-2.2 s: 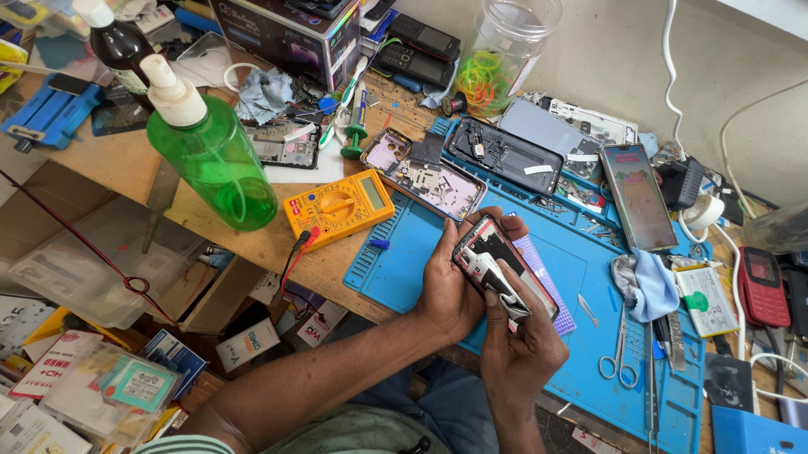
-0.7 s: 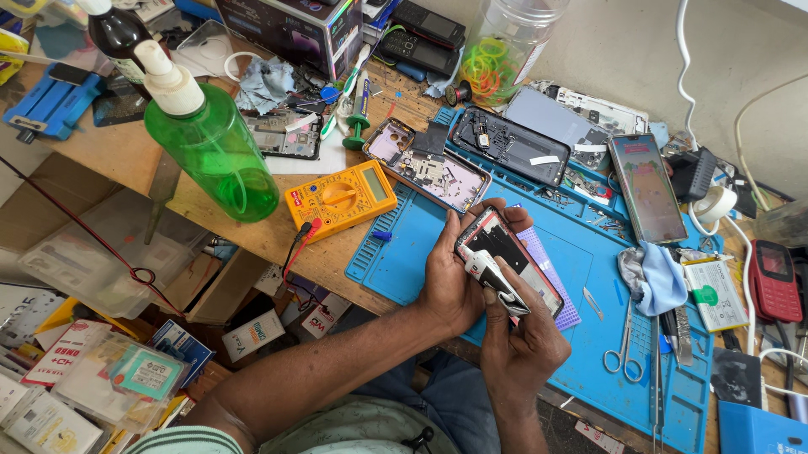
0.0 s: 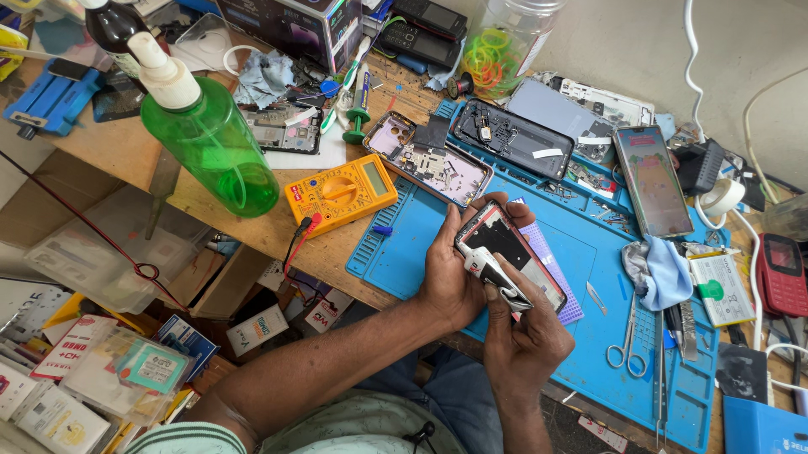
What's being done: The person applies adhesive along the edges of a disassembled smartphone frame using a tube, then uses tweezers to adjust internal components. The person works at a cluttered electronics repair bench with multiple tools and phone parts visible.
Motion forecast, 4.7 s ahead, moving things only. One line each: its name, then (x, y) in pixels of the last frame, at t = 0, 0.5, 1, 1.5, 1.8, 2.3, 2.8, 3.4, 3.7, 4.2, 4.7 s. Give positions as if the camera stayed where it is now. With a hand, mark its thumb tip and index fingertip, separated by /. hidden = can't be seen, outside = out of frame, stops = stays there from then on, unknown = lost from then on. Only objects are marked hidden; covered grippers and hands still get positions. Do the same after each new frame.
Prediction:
white and black adhesive tube: (499, 279) (506, 282) (508, 285) (509, 288) (507, 290) (508, 293) (508, 294) (508, 297) (508, 300) (513, 304) (517, 310)
left hand: (447, 202)/(503, 199) (451, 199)/(514, 205) (454, 198)/(521, 207) (455, 199)/(523, 209) (453, 199)/(521, 209) (435, 191)/(519, 205) (431, 189)/(517, 204) (429, 189)/(514, 205) stops
right hand: (490, 286)/(510, 259) (498, 291)/(514, 267) (502, 293)/(516, 268) (502, 296)/(517, 271) (503, 298)/(516, 275) (503, 300)/(516, 278) (501, 301)/(516, 281) (504, 305)/(517, 285) (502, 310)/(519, 287) (506, 313)/(525, 292) (510, 318)/(526, 297)

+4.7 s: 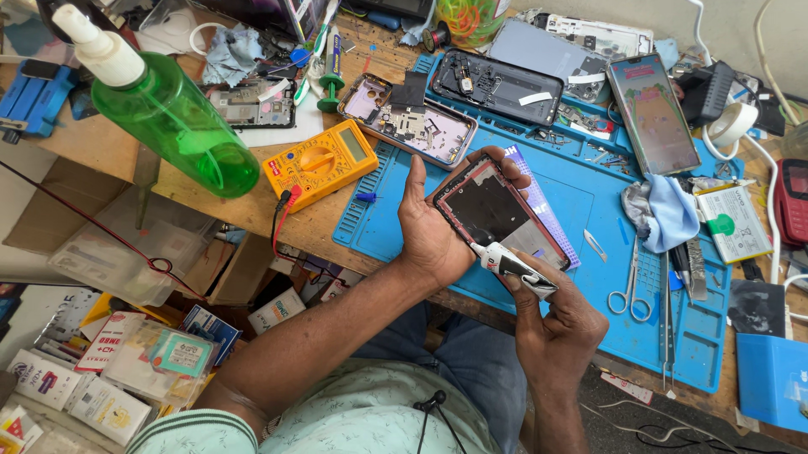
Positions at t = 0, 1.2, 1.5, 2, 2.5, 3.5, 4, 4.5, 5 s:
white and black adhesive tube: (518, 269) (524, 282) (527, 286) (531, 292) (532, 292) (534, 296) (538, 306) (544, 312) (547, 319)
right hand: (510, 278)/(526, 255) (519, 291)/(534, 269) (523, 294)/(539, 272) (528, 299)/(541, 280) (530, 301)/(542, 282) (531, 303)/(543, 284) (536, 313)/(548, 295) (539, 321)/(553, 300) (543, 326)/(555, 306)

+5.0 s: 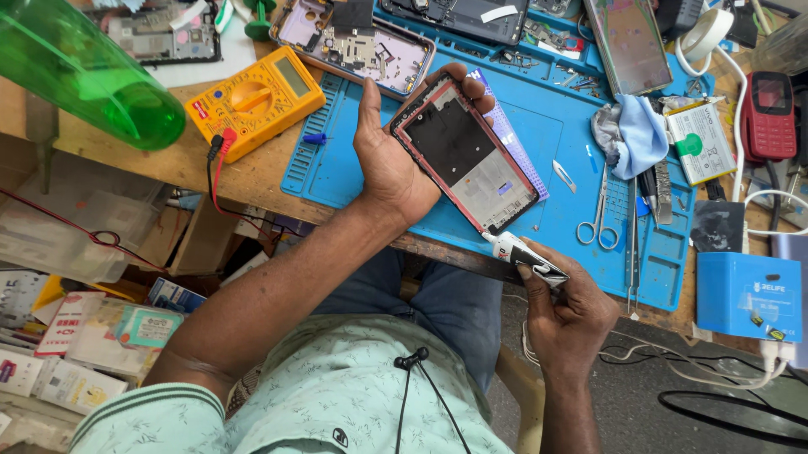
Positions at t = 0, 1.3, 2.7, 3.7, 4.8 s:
red-edged smartphone frame: (465, 156) (463, 155) (482, 163) stops
white and black adhesive tube: (528, 259) (529, 263) (523, 100) (522, 96) (518, 93)
left hand: (362, 76)/(457, 73) (372, 65)/(470, 69) (376, 81)/(474, 66) (381, 80)/(480, 65) (384, 81)/(477, 64)
right hand: (524, 267)/(536, 245) (527, 272)/(538, 248) (519, 110)/(525, 83) (514, 108)/(521, 80) (513, 106)/(520, 76)

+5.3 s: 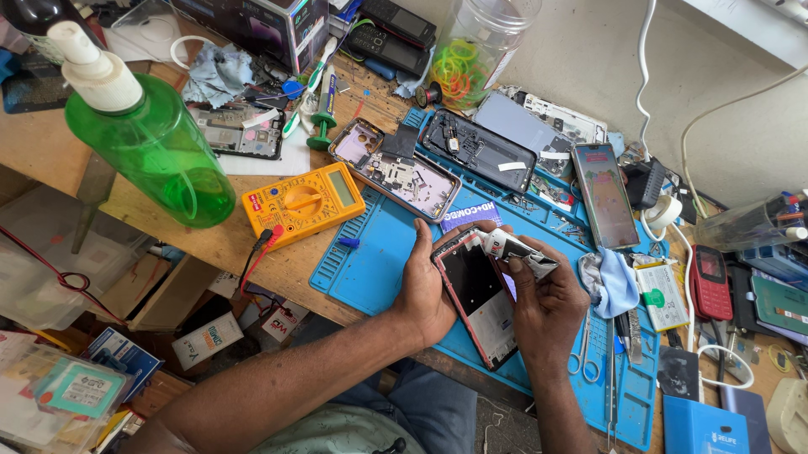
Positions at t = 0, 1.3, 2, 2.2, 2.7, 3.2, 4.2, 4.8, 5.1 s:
white and black adhesive tube: (519, 252) (523, 250) (508, 260) (508, 260) (504, 264) (509, 268) (516, 276) (522, 284) (524, 291)
left hand: (416, 219)/(490, 226) (417, 221)/(487, 225) (416, 222)/(484, 230) (414, 223)/(481, 230) (412, 221)/(479, 227) stops
right hand: (513, 261)/(521, 239) (516, 258)/(524, 237) (502, 269)/(518, 244) (501, 270)/(518, 245) (499, 274)/(515, 250) (501, 273)/(518, 252) (507, 279)/(521, 261) (513, 288)/(528, 271) (516, 293)/(531, 277)

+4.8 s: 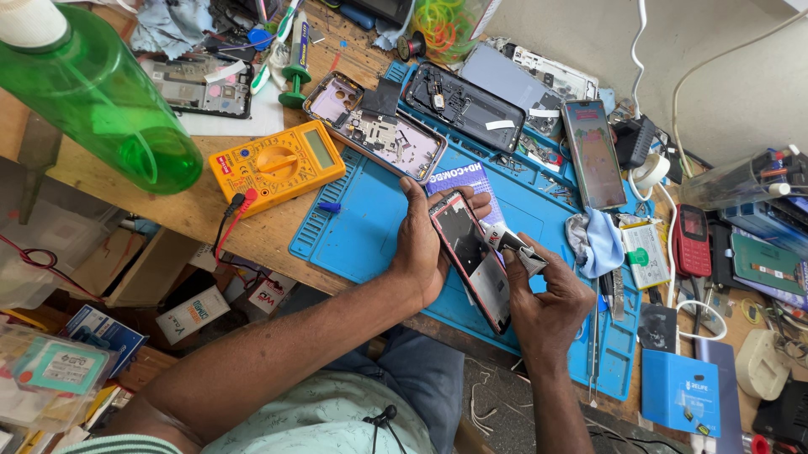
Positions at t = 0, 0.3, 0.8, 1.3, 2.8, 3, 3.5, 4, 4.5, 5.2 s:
white and black adhesive tube: (518, 248) (520, 255) (523, 262) (529, 272) (543, 296) (542, 296) (540, 297) (543, 304) (545, 309) (554, 326)
right hand: (508, 252)/(524, 234) (511, 258)/(527, 240) (515, 264)/(530, 246) (520, 276)/(536, 258) (535, 301)/(552, 283) (532, 302)/(551, 284) (531, 304)/(550, 285) (535, 309)/(551, 293) (538, 316)/(555, 299) (546, 331)/(564, 315)

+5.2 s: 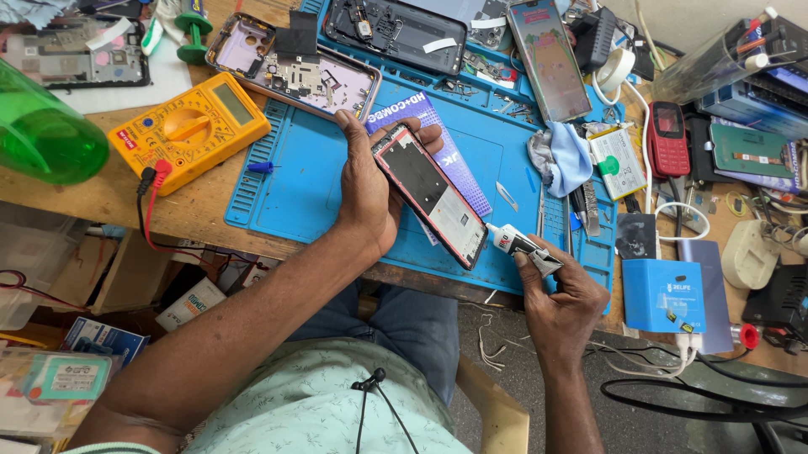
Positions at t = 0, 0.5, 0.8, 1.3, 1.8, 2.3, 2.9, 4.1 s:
red-edged smartphone frame: (432, 197) (431, 201) (439, 209) (453, 215) stops
white and black adhesive tube: (526, 250) (528, 258) (521, 267) (520, 273) (519, 275) (515, 282) (511, 289) (503, 308)
left hand: (337, 116)/(416, 123) (336, 129)/(415, 127) (352, 153)/(430, 138) (383, 180)/(459, 150) (389, 185)/(457, 150) (386, 188)/(456, 151) (386, 186)/(457, 152) (399, 208)/(462, 161)
right hand: (519, 256)/(535, 236) (519, 264)/(534, 247) (514, 271)/(530, 256) (510, 279)/(525, 262) (509, 281)/(524, 265) (505, 286)/(521, 273) (502, 294)/(518, 277) (496, 313)/(508, 297)

